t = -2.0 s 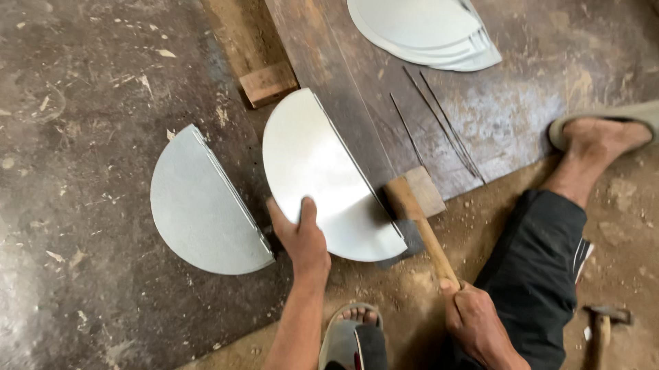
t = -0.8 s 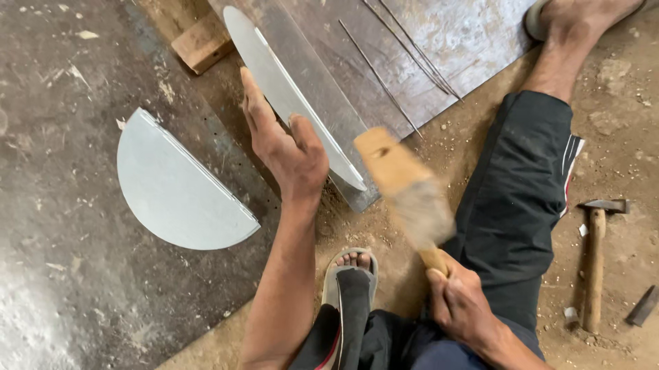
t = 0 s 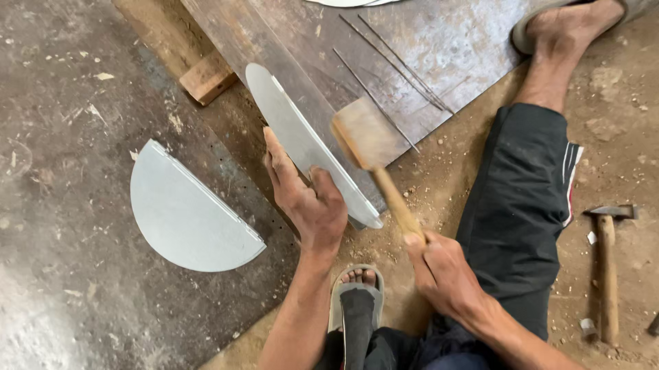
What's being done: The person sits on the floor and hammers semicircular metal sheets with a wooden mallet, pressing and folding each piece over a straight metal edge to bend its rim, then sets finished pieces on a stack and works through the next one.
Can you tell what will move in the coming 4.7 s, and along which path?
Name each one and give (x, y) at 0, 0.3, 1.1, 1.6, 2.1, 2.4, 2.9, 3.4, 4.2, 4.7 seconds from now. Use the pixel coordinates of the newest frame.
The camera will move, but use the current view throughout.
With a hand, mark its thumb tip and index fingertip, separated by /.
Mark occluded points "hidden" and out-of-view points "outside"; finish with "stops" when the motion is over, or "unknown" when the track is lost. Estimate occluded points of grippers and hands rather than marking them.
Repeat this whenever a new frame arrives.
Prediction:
wooden mallet: (376, 159) (379, 166) (360, 178) (383, 150) (345, 136) (339, 123) (327, 113) (336, 84) (327, 124) (283, 115)
semicircular metal sheet: (306, 145) (307, 145) (305, 145) (307, 143) (307, 145) (306, 146) (303, 144) (303, 145) (308, 164) (313, 170)
left hand: (311, 167)/(265, 129) (313, 168)/(264, 129) (313, 169)/(265, 128) (313, 168)/(266, 131) (315, 170)/(269, 130) (316, 171)/(272, 130) (318, 170)/(272, 129) (319, 170)/(272, 126) (334, 189)/(266, 143) (336, 204)/(276, 154)
right hand: (412, 243)/(418, 258) (414, 248)/(422, 264) (397, 241)/(413, 262) (407, 227)/(405, 240) (381, 208)/(391, 226) (376, 201)/(384, 216) (361, 190)/(375, 210) (370, 159)/(371, 178) (362, 179)/(377, 198) (337, 176)/(356, 195)

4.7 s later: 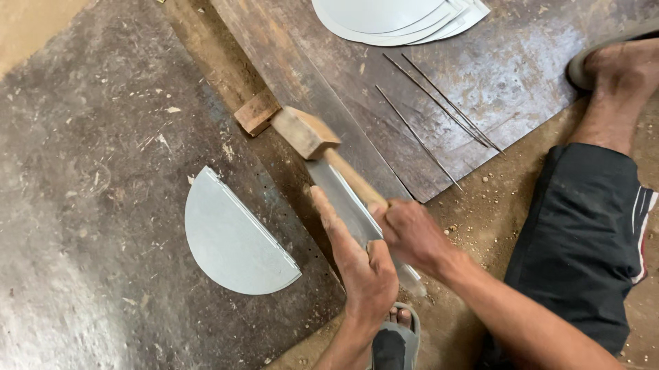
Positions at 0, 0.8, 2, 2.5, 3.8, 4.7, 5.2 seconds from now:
wooden mallet: (324, 151) (351, 132) (427, 196) (450, 190) (374, 94) (429, 136) (446, 169)
semicircular metal sheet: (351, 210) (354, 208) (356, 194) (358, 186) (363, 172) (357, 168) (354, 171)
left hand: (373, 245)/(317, 193) (369, 241)/(315, 193) (317, 237)/(303, 223) (342, 238)/(357, 221) (331, 201)/(326, 196) (329, 201)/(322, 194) (327, 203)/(319, 197)
right hand: (374, 212)/(392, 232) (384, 197)/(399, 219) (467, 262)/(483, 280) (495, 260)/(500, 288) (420, 170)/(436, 200) (448, 222)/(467, 242) (491, 254)/(491, 276)

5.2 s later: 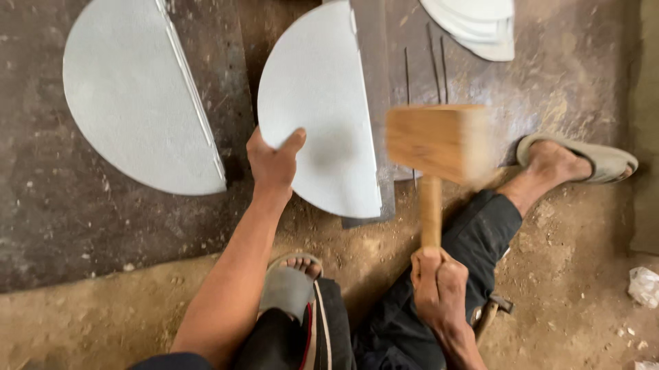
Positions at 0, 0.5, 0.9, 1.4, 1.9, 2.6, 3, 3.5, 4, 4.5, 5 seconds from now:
wooden mallet: (437, 164) (409, 188) (425, 233) (425, 245) (435, 245) (393, 240) stops
semicircular metal sheet: (319, 115) (317, 112) (320, 139) outside outside stops
semicircular metal sheet: (139, 101) (139, 101) (139, 101) (139, 101) (139, 101) (149, 98) (142, 100) (317, 129) (331, 122) (332, 125) (332, 112)
thin metal wire: (409, 101) (409, 101) (409, 101) (409, 101) (409, 101) (411, 112) (416, 114) (433, 146) (386, 138) (384, 127) (385, 113)
left hand: (300, 133)/(290, 122) (303, 129)/(291, 116) (300, 165)/(293, 137) outside (333, 166)/(336, 152) (203, 99)/(190, 101) (196, 99)/(187, 112) (343, 144)/(328, 153) (368, 156)/(375, 118) (366, 140)/(383, 105) (377, 153)/(387, 126)
right hand: (424, 249)/(413, 265) (415, 265)/(415, 276) (397, 260)/(397, 274) (371, 271)/(372, 285) (386, 267)/(396, 263) (411, 160)/(412, 166) (414, 161)/(416, 169) (415, 201)/(410, 197) (398, 236)/(397, 229) (390, 210)/(397, 199) (404, 193)/(408, 190)

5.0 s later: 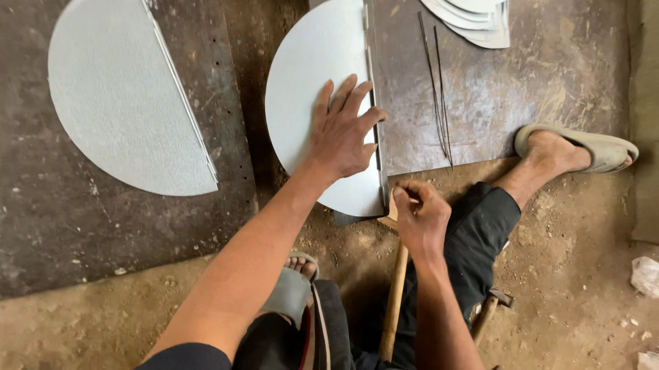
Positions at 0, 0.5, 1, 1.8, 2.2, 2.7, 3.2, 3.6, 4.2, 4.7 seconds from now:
wooden mallet: (401, 255) (401, 255) (401, 255) (401, 255) (401, 255) (401, 255) (401, 255) (404, 228) (438, 223) (438, 237)
semicircular metal sheet: (323, 108) (329, 125) (331, 126) (329, 129) (330, 127) (329, 125) (329, 126) (320, 116) (319, 97) (319, 105)
thin metal wire: (377, 108) (375, 116) (377, 113) (378, 116) (376, 113) (378, 112) (371, 115) (368, 112) (364, 107) (369, 102)
left hand: (371, 149)/(380, 121) (378, 142)/(388, 111) (376, 146)/(389, 120) (373, 160)/(385, 133) (372, 161)/(386, 135) (373, 159)/(386, 135) (372, 158)/(387, 140) (370, 157)/(376, 135) (351, 146)/(358, 130) (366, 142)/(371, 127)
right hand: (399, 189)/(403, 186) (393, 176)/(396, 174) (398, 176)/(401, 175) (393, 183)/(397, 181) (392, 182)/(397, 182) (393, 183)/(401, 180) (408, 206)/(416, 203) (379, 264)/(384, 272) (393, 285)/(392, 288) (415, 289)/(406, 301)

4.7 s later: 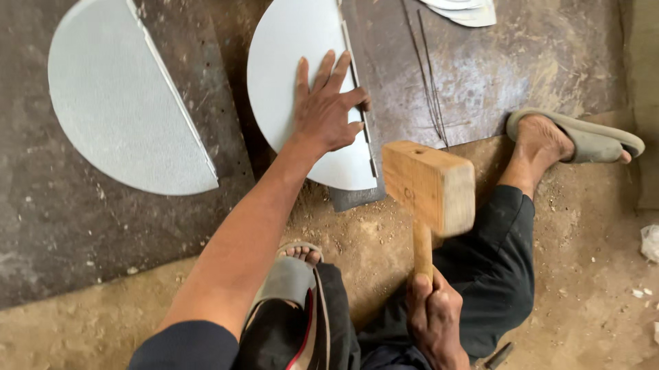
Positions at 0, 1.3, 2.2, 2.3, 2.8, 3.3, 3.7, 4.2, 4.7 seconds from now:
wooden mallet: (425, 206) (369, 196) (399, 186) (429, 198) (408, 28) outside outside outside outside
left hand: (359, 129)/(362, 114) (363, 125)/(367, 109) (361, 127)/(366, 109) (361, 128)/(366, 105) (363, 93)/(345, 63) stops
right hand: (416, 267)/(409, 281) (417, 260)/(414, 279) (422, 260)/(415, 282) (423, 266)/(417, 281) (407, 164)/(395, 183) (378, 77)/(385, 108) (387, 75)/(391, 107) (390, 67)/(380, 103) (389, 79)/(382, 108)

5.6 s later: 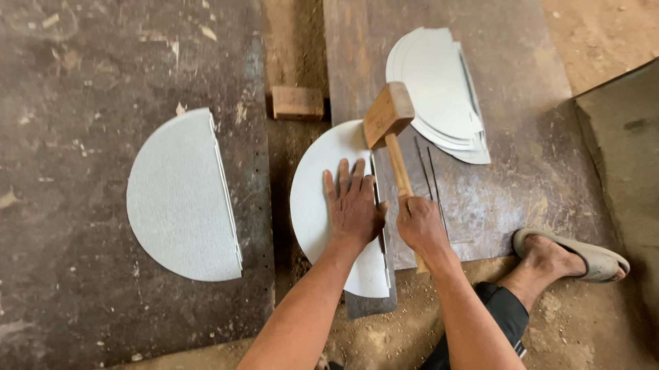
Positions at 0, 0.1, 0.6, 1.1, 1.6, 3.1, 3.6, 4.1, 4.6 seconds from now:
wooden mallet: (391, 137) (386, 140) (408, 134) (389, 191) (398, 236) (384, 189) (428, 157) (408, 179) (390, 230)
semicircular metal sheet: (339, 209) (340, 210) (332, 211) (333, 210) (334, 208) (334, 214) (330, 214) (326, 212) (324, 206)
thin metal wire: (378, 201) (378, 204) (370, 207) (372, 218) (371, 208) (371, 216) hidden hidden hidden
left hand: (386, 205)/(372, 179) (385, 205)/(370, 177) (314, 229)/(307, 219) (314, 231)/(308, 213) (319, 231)/(309, 210) (315, 236)/(307, 216) (309, 232)/(304, 219) (304, 232)/(294, 215) (305, 230)/(295, 215)
right hand: (399, 193)/(404, 216) (394, 198)/(400, 217) (402, 219)/(398, 243) (400, 269)/(399, 282) (408, 312)/(410, 338) (389, 261)/(391, 287) (406, 242)/(396, 269) (408, 259)/(401, 290) (407, 312)/(403, 345)

